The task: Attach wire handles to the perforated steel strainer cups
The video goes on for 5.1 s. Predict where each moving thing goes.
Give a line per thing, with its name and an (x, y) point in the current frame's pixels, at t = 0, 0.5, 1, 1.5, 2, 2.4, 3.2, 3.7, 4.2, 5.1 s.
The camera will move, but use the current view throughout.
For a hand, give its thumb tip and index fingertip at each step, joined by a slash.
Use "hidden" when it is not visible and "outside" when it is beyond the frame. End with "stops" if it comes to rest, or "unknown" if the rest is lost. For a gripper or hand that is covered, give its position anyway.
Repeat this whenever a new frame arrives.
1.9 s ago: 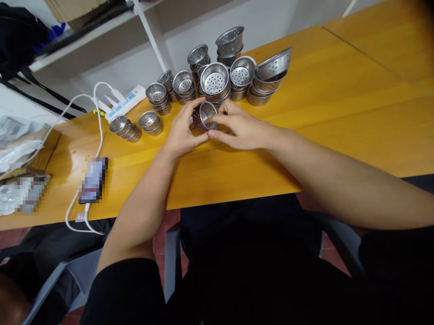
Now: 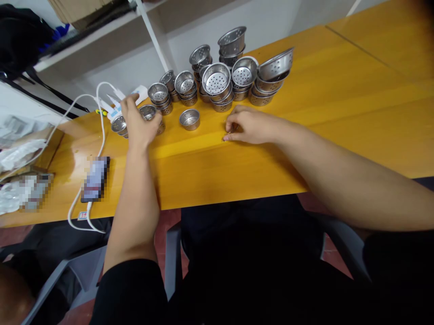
perforated steel strainer cup: (190, 119) (190, 117) (206, 129) (205, 131) (129, 97) (113, 116) stops
perforated steel strainer cup: (216, 80) (216, 80) (216, 80) (216, 80) (216, 80) (216, 80) (216, 80) (221, 82) (205, 91) (206, 118)
left hand: (165, 114)/(143, 97) (202, 129)/(184, 102) (207, 144)/(206, 120) (205, 147)/(207, 120) (145, 105)/(119, 89) (127, 120)/(104, 113) (131, 106)/(93, 91) (203, 118)/(187, 91) (208, 124)/(186, 83) (214, 130)/(212, 104)
right hand: (223, 139)/(228, 133) (216, 135)/(217, 129) (215, 141)/(216, 140) (211, 142)/(219, 136) (215, 140)/(223, 132) (218, 141)/(225, 132) (218, 108)/(216, 86) (220, 96)/(220, 98) (212, 108)/(208, 109) (203, 127)/(219, 124)

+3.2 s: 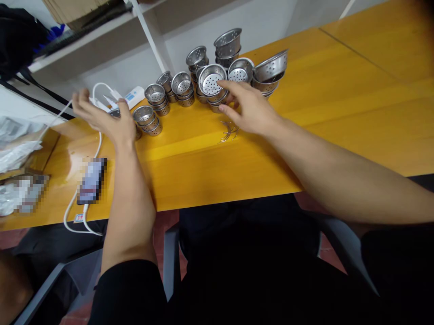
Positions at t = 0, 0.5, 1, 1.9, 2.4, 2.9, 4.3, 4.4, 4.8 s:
perforated steel strainer cup: (212, 81) (218, 83) (202, 92) (204, 119) (205, 119) (190, 112) (140, 109) stops
perforated steel strainer cup: hidden hidden hidden hidden hidden (192, 129) (207, 122) stops
left hand: (128, 107)/(90, 92) (201, 118)/(184, 92) (205, 125)/(183, 84) (212, 131)/(210, 104) (208, 131)/(211, 105) (204, 118)/(192, 109) (151, 114)/(131, 101) (151, 114)/(132, 101) (157, 112)/(129, 94)
right hand: (216, 109)/(213, 87) (217, 97)/(217, 99) (209, 109)/(205, 110) (200, 128)/(217, 125) (203, 128)/(218, 128) (215, 132)/(226, 126) (206, 134)/(216, 127) stops

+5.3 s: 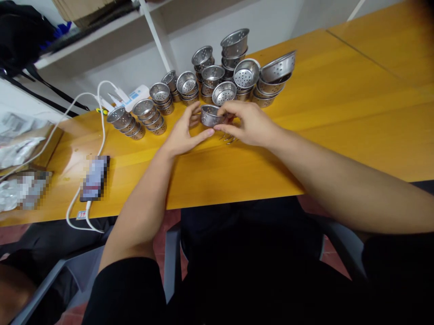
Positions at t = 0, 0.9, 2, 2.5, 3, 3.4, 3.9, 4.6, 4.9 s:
perforated steel strainer cup: (212, 116) (208, 121) hidden (110, 110) stops
perforated steel strainer cup: (224, 94) (224, 94) (224, 94) (224, 94) (224, 95) (221, 94) (207, 113) (207, 117) (209, 117)
left hand: (213, 136)/(205, 103) (222, 140)/(213, 111) unknown
right hand: (212, 131)/(215, 122) (211, 134)/(218, 130) (217, 135)/(225, 129) (218, 141)/(226, 135) (222, 111)/(222, 100) (221, 106)/(223, 104) (212, 131)/(203, 120) (210, 130)/(214, 127) (208, 130)/(216, 125)

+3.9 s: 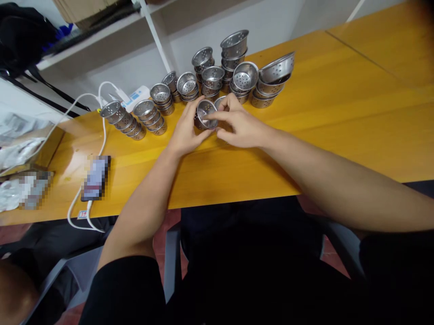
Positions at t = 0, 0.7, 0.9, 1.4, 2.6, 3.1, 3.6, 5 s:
perforated steel strainer cup: (206, 114) (207, 118) (209, 117) (208, 119) (138, 97) (138, 102) hidden (134, 103)
left hand: (214, 133)/(206, 98) (213, 135)/(210, 101) (214, 133)/(213, 100) (214, 131)/(212, 104) (150, 105)/(143, 97) (143, 106)/(144, 103) unknown
right hand: (212, 131)/(202, 121) (210, 131)/(214, 128) (208, 130)/(216, 125) (209, 130)/(217, 128) (215, 134)/(223, 129) (215, 136)/(224, 131) (217, 137)/(225, 132) (221, 140)/(227, 135)

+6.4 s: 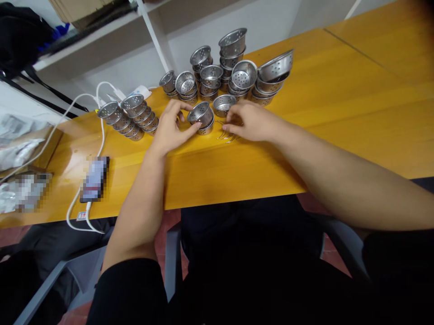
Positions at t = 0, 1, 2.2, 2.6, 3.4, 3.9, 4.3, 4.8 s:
perforated steel strainer cup: (199, 114) (205, 109) (205, 110) (183, 105) (169, 119) (172, 118) (167, 121) (163, 122)
perforated steel strainer cup: (206, 130) hidden hidden (214, 136) stops
left hand: (205, 128)/(191, 111) (220, 125)/(206, 94) (216, 125)/(202, 99) (195, 113)/(177, 94) (174, 123)/(168, 115) (184, 131)/(165, 113) (187, 127)/(177, 114) (187, 128)/(177, 122)
right hand: (221, 129)/(225, 123) (216, 133)/(202, 117) (213, 130)/(218, 119) (215, 122)/(220, 113) (215, 125)/(223, 118) (216, 117)/(226, 108) (219, 114)/(231, 107) (219, 117)/(231, 109)

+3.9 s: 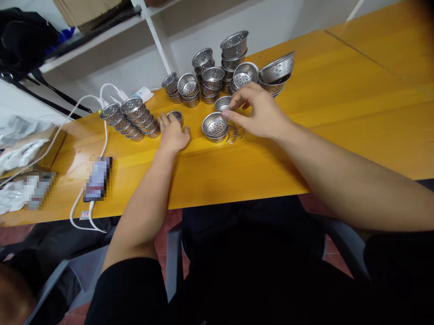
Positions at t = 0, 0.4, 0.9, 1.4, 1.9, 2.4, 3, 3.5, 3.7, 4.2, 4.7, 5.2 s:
perforated steel strainer cup: (174, 119) (169, 122) (165, 123) (162, 123) (157, 124) (153, 124) (157, 126) (157, 126) (157, 126) (157, 126) (157, 126) hidden
perforated steel strainer cup: (215, 125) (215, 125) (215, 125) (215, 125) (215, 125) (215, 125) (214, 123) (209, 120) (211, 121) (214, 121) (198, 114) (161, 115)
left hand: (185, 132)/(167, 114) (189, 127)/(179, 115) (188, 129)/(179, 123) (186, 128)/(176, 122) (180, 126)/(170, 123) (173, 125)/(165, 120) (225, 135)/(212, 112) (222, 130)/(215, 103) (220, 130)/(216, 103) (214, 130)/(217, 107) (208, 125)/(197, 96) (170, 111)/(157, 104)
right hand: (218, 118)/(227, 109) (221, 115)/(233, 108) (220, 118)/(233, 110) (220, 119)/(233, 113) (224, 112)/(237, 111) (235, 117)/(243, 117) (228, 110)/(230, 112) (211, 133)/(214, 136) (211, 133)/(222, 134) (208, 128)/(225, 126) (216, 112)/(227, 111) (219, 114)/(228, 113)

